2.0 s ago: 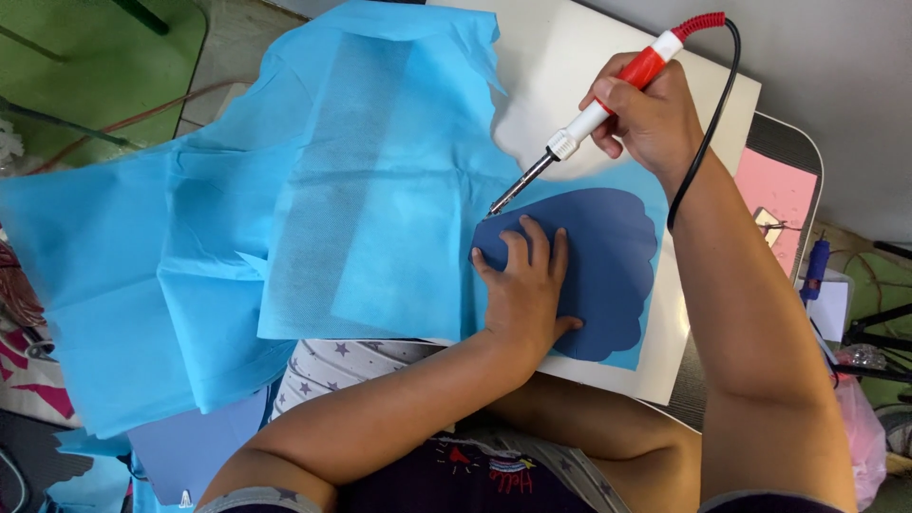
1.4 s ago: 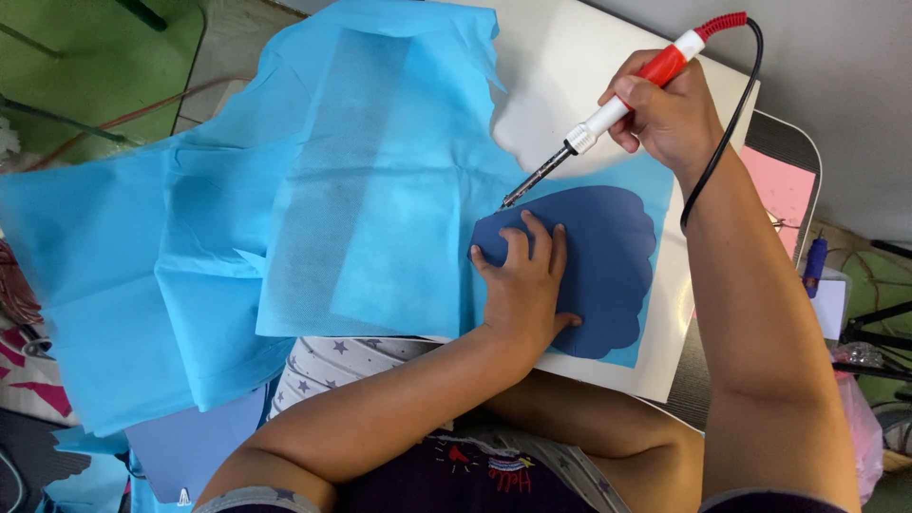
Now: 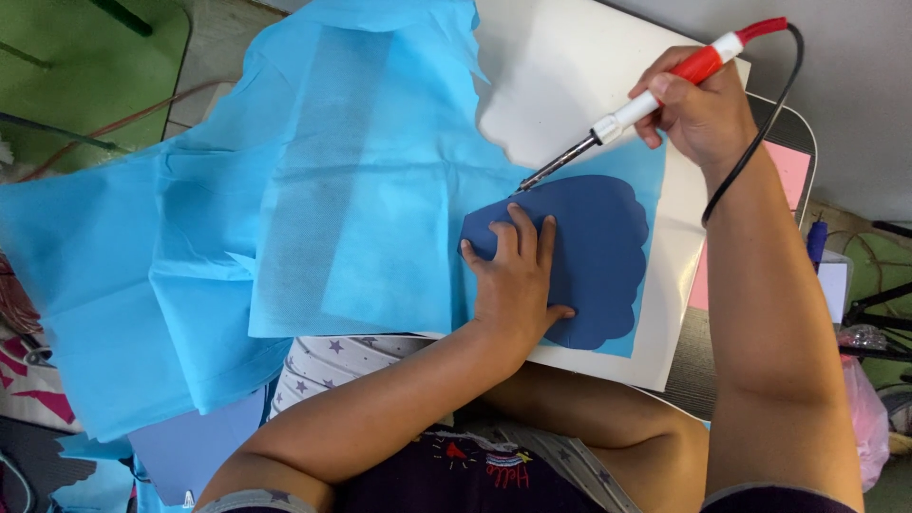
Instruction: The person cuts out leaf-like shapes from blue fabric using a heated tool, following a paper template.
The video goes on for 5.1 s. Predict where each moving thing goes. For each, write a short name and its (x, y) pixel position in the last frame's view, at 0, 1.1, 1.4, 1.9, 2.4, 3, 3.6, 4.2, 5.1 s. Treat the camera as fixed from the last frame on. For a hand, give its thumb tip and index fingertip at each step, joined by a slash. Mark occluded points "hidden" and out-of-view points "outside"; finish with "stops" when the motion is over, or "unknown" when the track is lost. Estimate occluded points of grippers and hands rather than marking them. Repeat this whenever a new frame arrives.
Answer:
red and white soldering iron: (637, 108) (642, 109) (678, 111) (687, 111) (659, 114) (651, 119) (861, 137) outside (475, 451)
left hand: (569, 314)/(546, 216) (567, 316)/(546, 218) (567, 317)/(545, 221) (566, 319)/(545, 222) (567, 316)/(545, 221) (568, 316)/(544, 220) (551, 315)/(541, 232) (465, 240)/(532, 249) (460, 276)/(546, 252)
right hand: (647, 86)/(637, 97) (656, 86)/(647, 96) (695, 84)/(680, 96) (701, 87)/(688, 95) (673, 90)/(662, 97) (664, 93)/(654, 101) outside/(897, 143) outside (462, 464)/(477, 459)

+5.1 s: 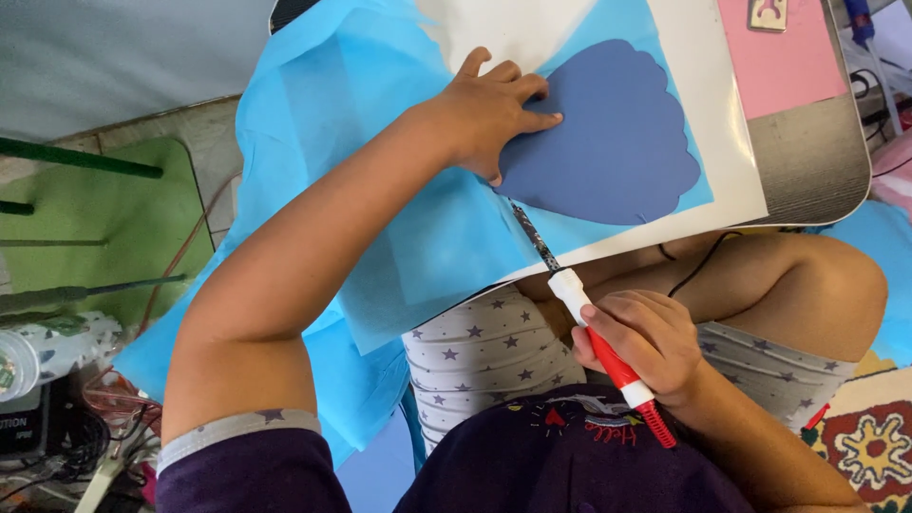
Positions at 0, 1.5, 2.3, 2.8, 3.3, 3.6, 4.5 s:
red and white soldering iron: (581, 308) outside outside (415, 5) (383, 79) stops
left hand: (492, 187)/(558, 119) (579, 240)/(512, 184) (597, 210)/(522, 147) (587, 199)/(521, 142) (587, 194)/(521, 136) (588, 193)/(522, 136) (594, 196)/(524, 134)
right hand: (576, 326)/(586, 311) outside outside outside (363, 58)/(367, 67) stops

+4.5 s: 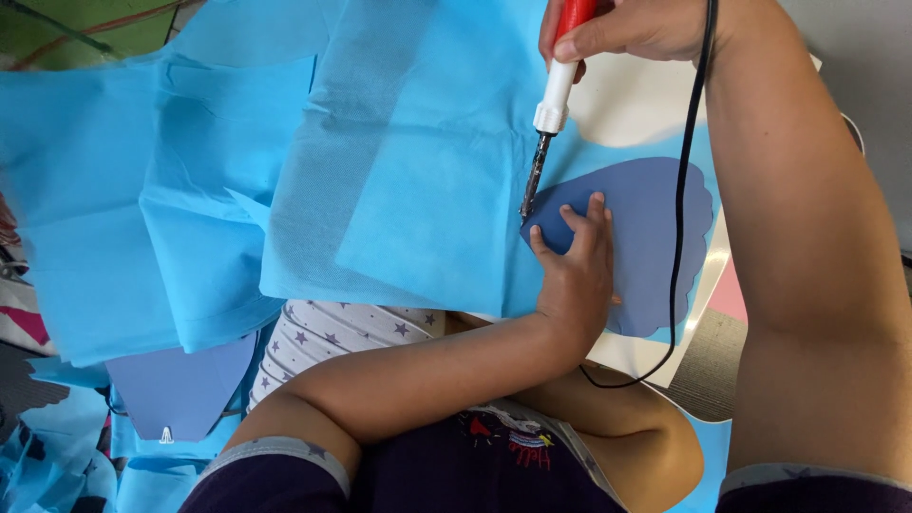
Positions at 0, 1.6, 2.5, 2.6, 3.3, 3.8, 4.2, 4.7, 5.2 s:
red and white soldering iron: (559, 87) (618, 71) (582, 97) (576, 104) (596, 70) (607, 59) (608, 59) (584, 86) (695, 182)
left hand: (615, 297)/(607, 211) (619, 297)/(614, 213) (620, 293)/(620, 214) (621, 295)/(620, 215) (621, 296)/(621, 215) (594, 265)/(621, 219) (605, 278)/(622, 219) (623, 294)/(624, 213) (593, 276)/(578, 200)
right hand: (556, 58)/(552, 62) (627, 28)/(615, 37) (589, 73)/(580, 62) (579, 74)/(574, 74) (601, 36)/(590, 33) (614, 27)/(602, 28) (610, 29)/(602, 29) (586, 57)/(579, 54) unknown

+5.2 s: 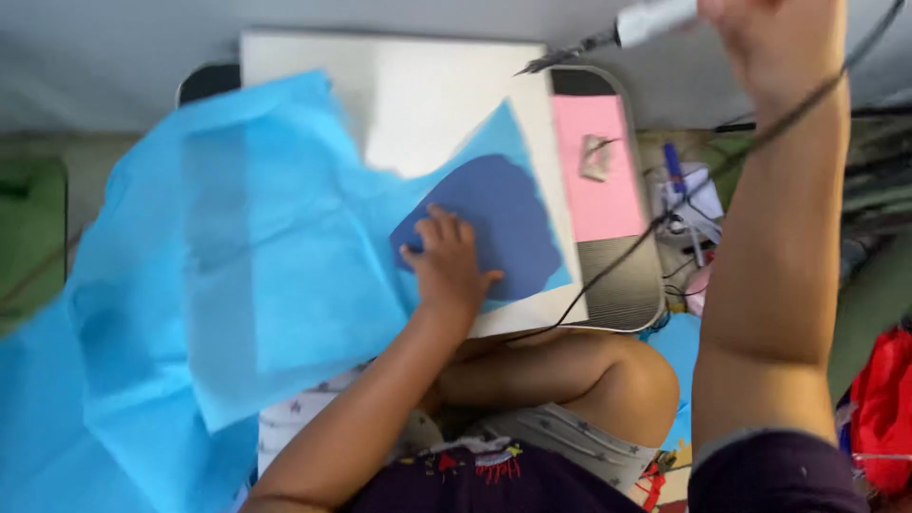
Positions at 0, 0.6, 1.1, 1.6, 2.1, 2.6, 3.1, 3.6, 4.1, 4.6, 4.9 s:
red and white soldering iron: (524, 180) (639, 212) (632, 208) stops
dark blue scalloped paper template: (484, 228) (484, 228) (484, 228) (518, 223) (516, 227) (519, 224) (522, 226) (489, 217) (494, 224) (488, 226) (483, 229)
large light blue fabric sheet: (235, 292) (235, 292) (235, 292) (270, 241) (269, 247) (272, 248) (273, 235) (264, 227) (276, 236) (264, 246) (264, 242)
left hand: (499, 281)/(459, 226) (518, 277)/(480, 217) (518, 276)/(485, 217) (429, 265)/(392, 203) (424, 279)/(393, 204) (421, 234)/(426, 192) (444, 206)/(459, 166) (499, 233)/(508, 194) (509, 245)/(507, 197) (504, 250)/(502, 202) (499, 252)/(507, 213)

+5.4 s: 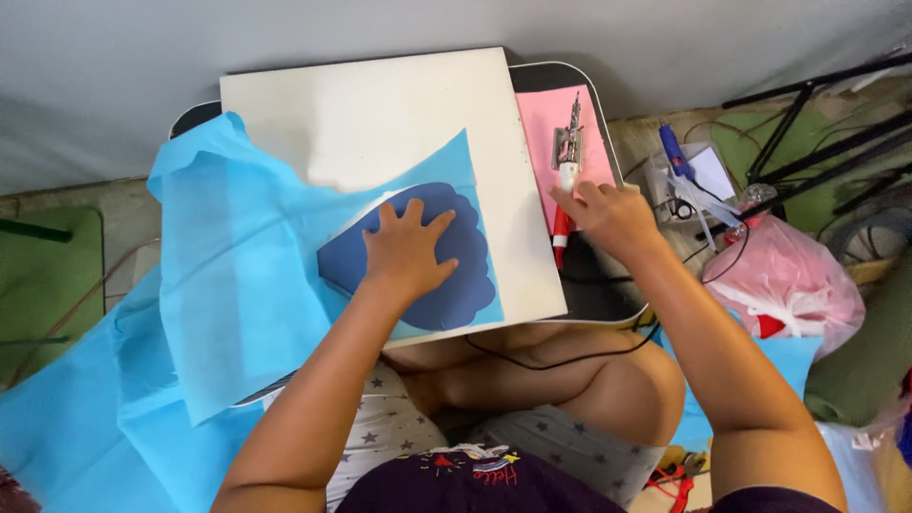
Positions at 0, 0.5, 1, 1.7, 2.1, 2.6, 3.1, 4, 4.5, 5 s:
red and white soldering iron: (567, 182) (614, 160) (558, 181) (543, 193) (537, 189) (556, 159) (558, 159) (574, 157) (577, 158) (562, 160)
large light blue fabric sheet: (214, 299) (227, 267) stops
left hand: (449, 267)/(447, 221) (470, 254)/(458, 203) (470, 249)/(456, 193) stops
right hand: (586, 195)/(558, 191) (624, 161)/(622, 154) (558, 184)/(560, 197) (542, 199)/(553, 191) (537, 194)/(545, 187) (562, 160)/(564, 152) (564, 162)/(568, 154) (577, 171)/(573, 149) (578, 171)/(575, 151) (563, 174)/(563, 155)

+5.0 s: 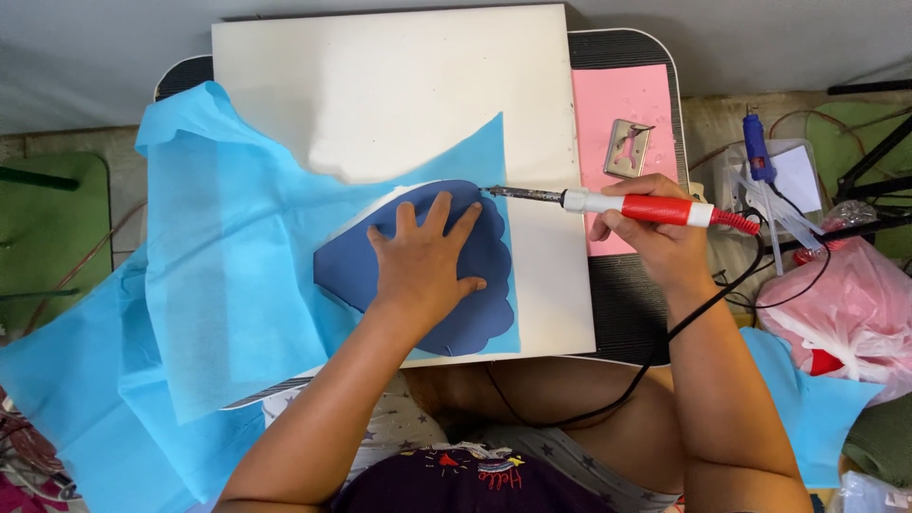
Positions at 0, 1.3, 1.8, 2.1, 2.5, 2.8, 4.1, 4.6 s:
red and white soldering iron: (601, 202) (609, 202) (618, 209) (622, 216) (621, 217) (614, 220) (610, 213) (610, 213)
right hand: (601, 218)/(604, 193) (606, 218)/(608, 192) (615, 224)/(617, 197) (619, 231)/(623, 207) (619, 234)/(624, 209) (611, 238)/(618, 215) (629, 225)/(608, 217) (526, 222)/(497, 183)

